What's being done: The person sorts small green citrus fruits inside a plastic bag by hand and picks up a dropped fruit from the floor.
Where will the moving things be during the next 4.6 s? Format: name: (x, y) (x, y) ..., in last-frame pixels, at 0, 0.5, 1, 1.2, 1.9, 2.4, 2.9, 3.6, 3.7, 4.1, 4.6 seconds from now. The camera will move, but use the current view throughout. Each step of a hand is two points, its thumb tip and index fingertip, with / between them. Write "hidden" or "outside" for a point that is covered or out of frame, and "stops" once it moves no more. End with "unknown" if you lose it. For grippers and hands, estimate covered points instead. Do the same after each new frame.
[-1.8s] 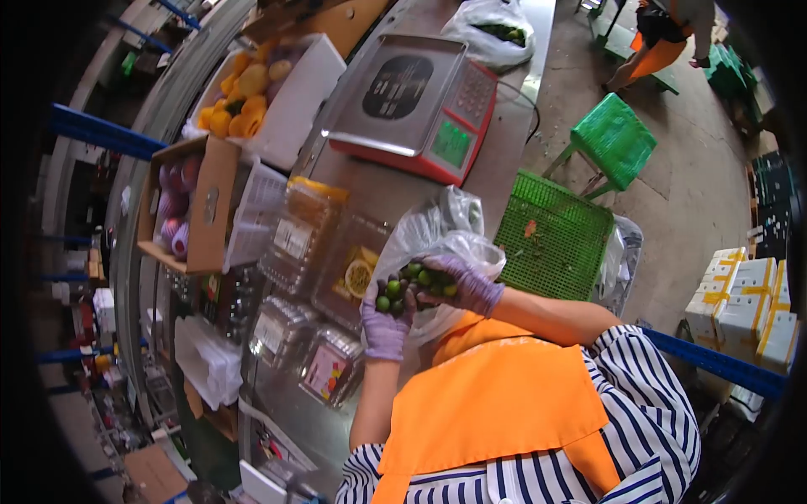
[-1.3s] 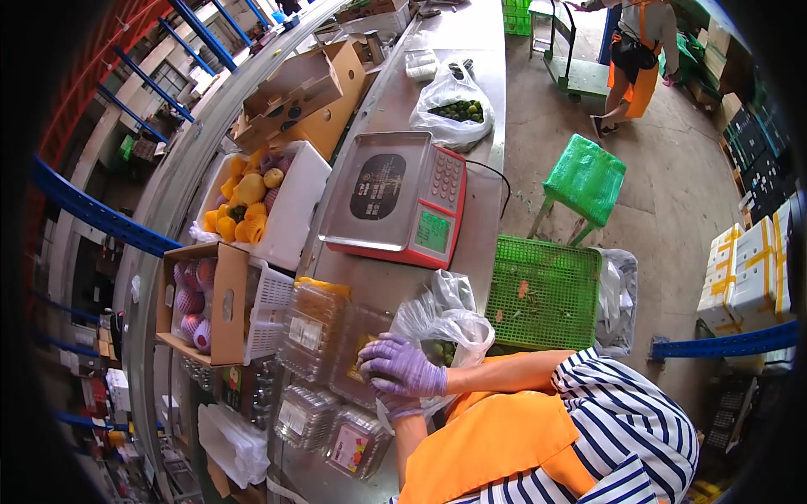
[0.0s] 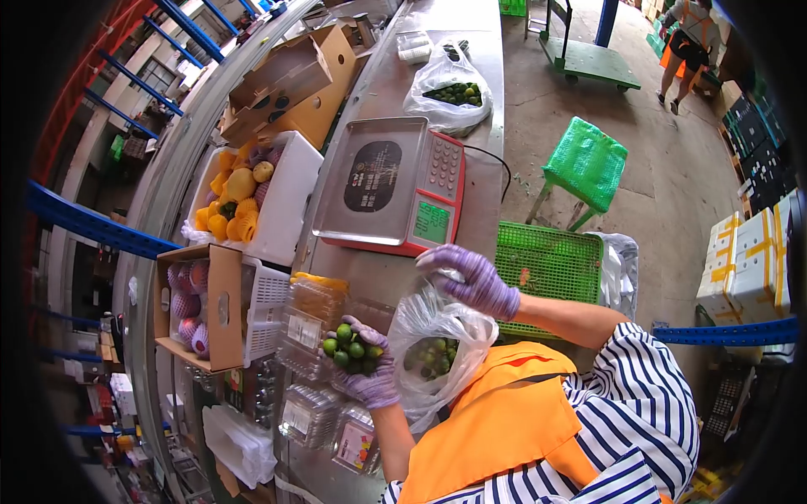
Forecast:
large handful of green citrus: (352, 349) (352, 218) (361, 175) (363, 174) (366, 177) (370, 180) (367, 168) (362, 170) (359, 173) (343, 191) (343, 434)
clear plastic clamshell box: hidden hidden hidden hidden hidden (409, 64) (396, 72) (364, 61) (345, 67) (339, 73) (320, 352)
clear clamshell boxes with white labels: hidden hidden hidden hidden hidden hidden hidden hidden hidden (342, 67) (313, 348)
left hand: (325, 353)/(333, 329) (322, 215)/(343, 196) (337, 176)/(350, 164) (338, 174)/(350, 164) (345, 185)/(358, 172) (346, 188)/(362, 176) (346, 177)/(360, 166) (341, 175)/(352, 163) (337, 178)/(349, 164) (320, 198)/(329, 182) (324, 443)/(320, 426)
right hand: (436, 280)/(424, 267) (463, 124)/(459, 117) (423, 64)/(421, 61) (411, 62)/(410, 57) (406, 62)/(410, 45) (408, 65)/(406, 64) (394, 76)/(395, 73) (372, 78)/(370, 74) (367, 85)/(364, 79) (382, 93)/(374, 78) (356, 387)/(350, 382)

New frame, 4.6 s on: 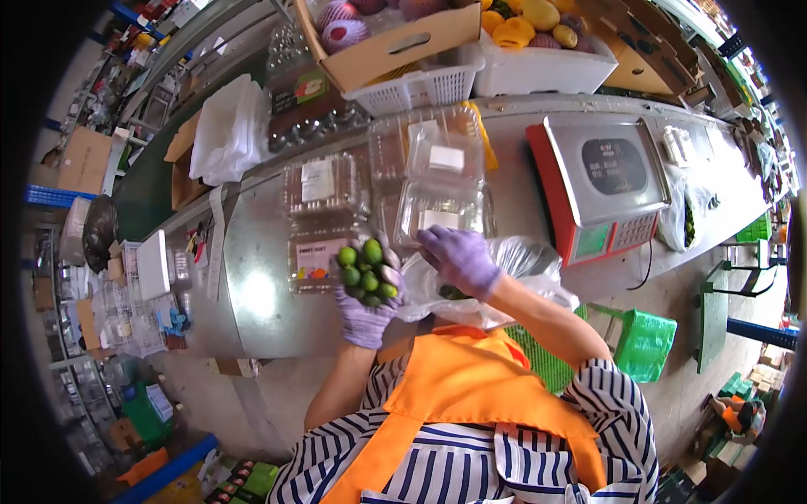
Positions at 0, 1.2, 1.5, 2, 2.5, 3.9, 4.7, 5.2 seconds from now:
large handful of green citrus: (367, 272) (349, 239) (350, 239) (351, 238) (328, 233) (621, 164) (594, 173) (594, 173)
clear plastic clamshell box: (441, 189) (427, 205) (428, 206) (428, 206) (422, 191) (643, 159) stops
clear clamshell boxes with white labels: (443, 180) (421, 195) stops
left hand: (337, 255)/(358, 240) (320, 229)/(341, 217) (323, 228)/(342, 217) (321, 225)/(342, 215) (312, 227)/(354, 205) (635, 138)/(636, 144) (457, 326)/(460, 311) (470, 297)/(477, 287)
right hand: (426, 253)/(427, 241) (433, 264)/(432, 260) (434, 262)/(432, 260) (421, 261)/(423, 258) (415, 243)/(410, 235) (652, 161)/(650, 149) (492, 316)/(494, 311) (489, 315)/(496, 308)

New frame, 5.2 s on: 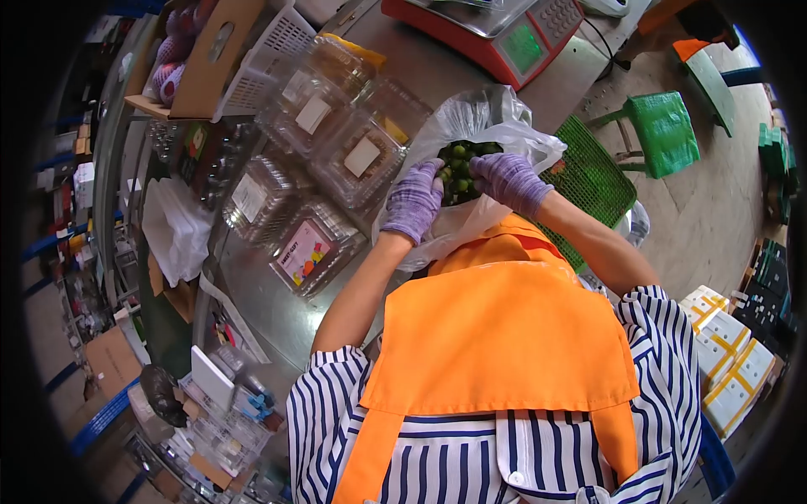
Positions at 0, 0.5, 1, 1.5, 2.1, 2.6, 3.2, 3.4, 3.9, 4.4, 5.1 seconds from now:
plastic bag of small green citrus: (467, 170) (465, 170) (470, 164) (472, 158) (472, 158) (458, 171) (473, 163) (469, 158) (468, 164) (461, 164) (454, 157)
small handful of green citrus: hidden hidden (441, 174) (449, 190) (450, 179) (411, 121) hidden hidden hidden hidden hidden
left hand: (441, 181)/(442, 166) (428, 166)/(443, 167) (420, 166)/(443, 172) (449, 173)/(460, 169) (438, 172)/(450, 167) (401, 108)/(412, 102) (455, 222)/(457, 204) (428, 204)/(430, 189) (427, 229)/(417, 225) (415, 187)/(404, 168) (435, 192)/(425, 173)
right hand: (477, 184)/(480, 173) (478, 186)/(470, 165) (484, 172)/(466, 162) (469, 191)/(460, 162) (475, 182)/(464, 162) (486, 168)/(481, 163) (494, 204)/(486, 181) (493, 178)/(491, 167) (508, 186)/(501, 173) (491, 169)/(485, 164) (456, 189)/(454, 168)

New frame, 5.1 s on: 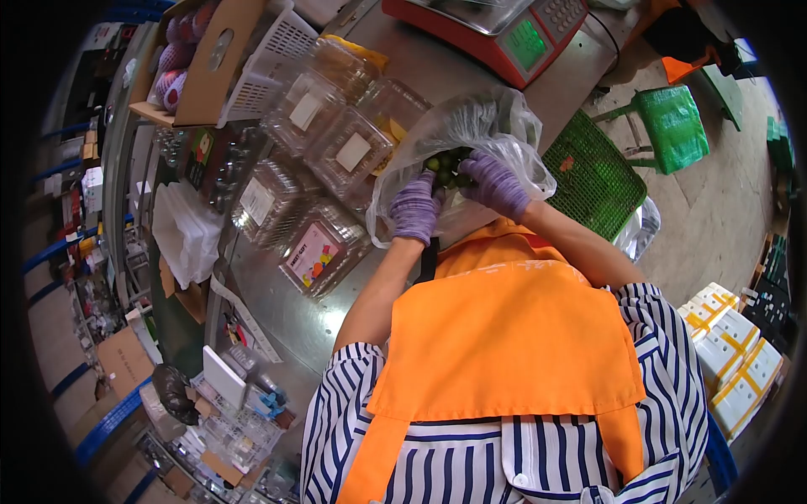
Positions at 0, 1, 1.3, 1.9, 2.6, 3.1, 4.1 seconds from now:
left hand: (442, 192)/(431, 174) (415, 180)/(425, 175) (434, 176)/(437, 169) (431, 207)/(425, 191) (417, 182)/(423, 179) (426, 190)/(431, 181) (448, 139)/(449, 135)
right hand: (462, 189)/(460, 169) (500, 152)/(490, 150) (474, 157)/(468, 151) (463, 177)/(458, 171) (470, 201)/(459, 183) (479, 147)/(473, 134) (487, 146)/(485, 123)

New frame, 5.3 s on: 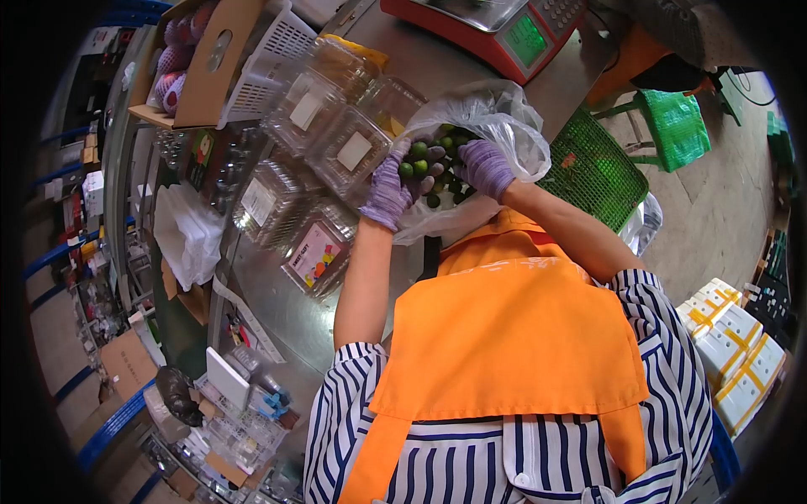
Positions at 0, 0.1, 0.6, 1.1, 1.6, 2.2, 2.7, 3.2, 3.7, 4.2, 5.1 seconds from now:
small handful of green citrus: (416, 161) (409, 175) (420, 182) (428, 183) (399, 58) outside hidden hidden hidden hidden hidden
left hand: (405, 141)/(422, 140) (401, 145)/(417, 148) (414, 153)/(437, 156) (414, 152)/(437, 152) (398, 23)/(415, 29) outside outside (474, 203)/(469, 197) (469, 193)/(463, 190) stops
right hand: (457, 170)/(464, 157) (463, 169)/(465, 151) (472, 173)/(463, 151) (470, 163)/(462, 147) (486, 155)/(479, 147) (498, 162)/(490, 156) (491, 155)/(484, 150) (486, 174)/(486, 162) (484, 169)/(482, 158) (486, 167)/(480, 149) (488, 172)/(485, 160)

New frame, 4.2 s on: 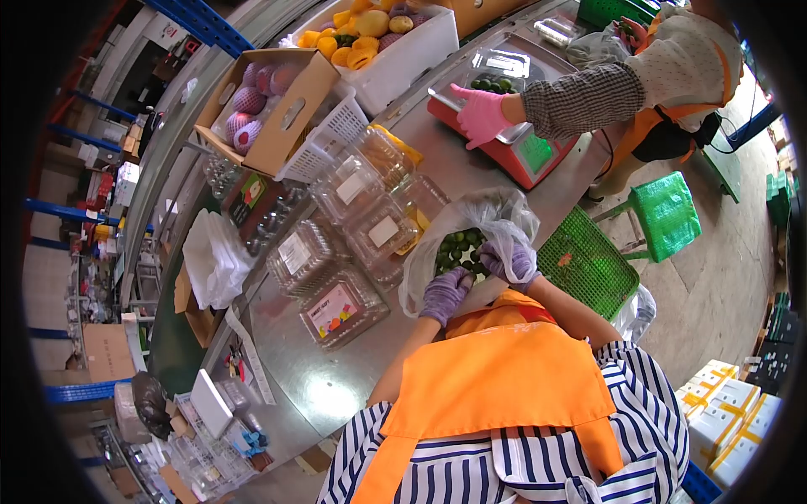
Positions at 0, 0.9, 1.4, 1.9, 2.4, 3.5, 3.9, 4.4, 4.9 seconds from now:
small green citrus fruit: hidden hidden hidden hidden hidden (417, 254) (422, 258) (428, 263) (434, 268)
left hand: (471, 277)/(466, 274) (469, 279)/(465, 276) (449, 275)/(443, 257) (449, 260)/(448, 242) (445, 276)/(439, 262) (416, 255)/(417, 254) (417, 260)/(418, 254) (423, 280)/(422, 263) (430, 277)/(433, 271)
right hand: (488, 258)/(484, 243) (489, 262)/(487, 252) (500, 271)/(496, 260) (467, 255)/(455, 244) (468, 266)/(460, 251) (483, 257)/(477, 245) (463, 269)/(456, 259) (475, 253)/(473, 247) (472, 256)/(470, 252)

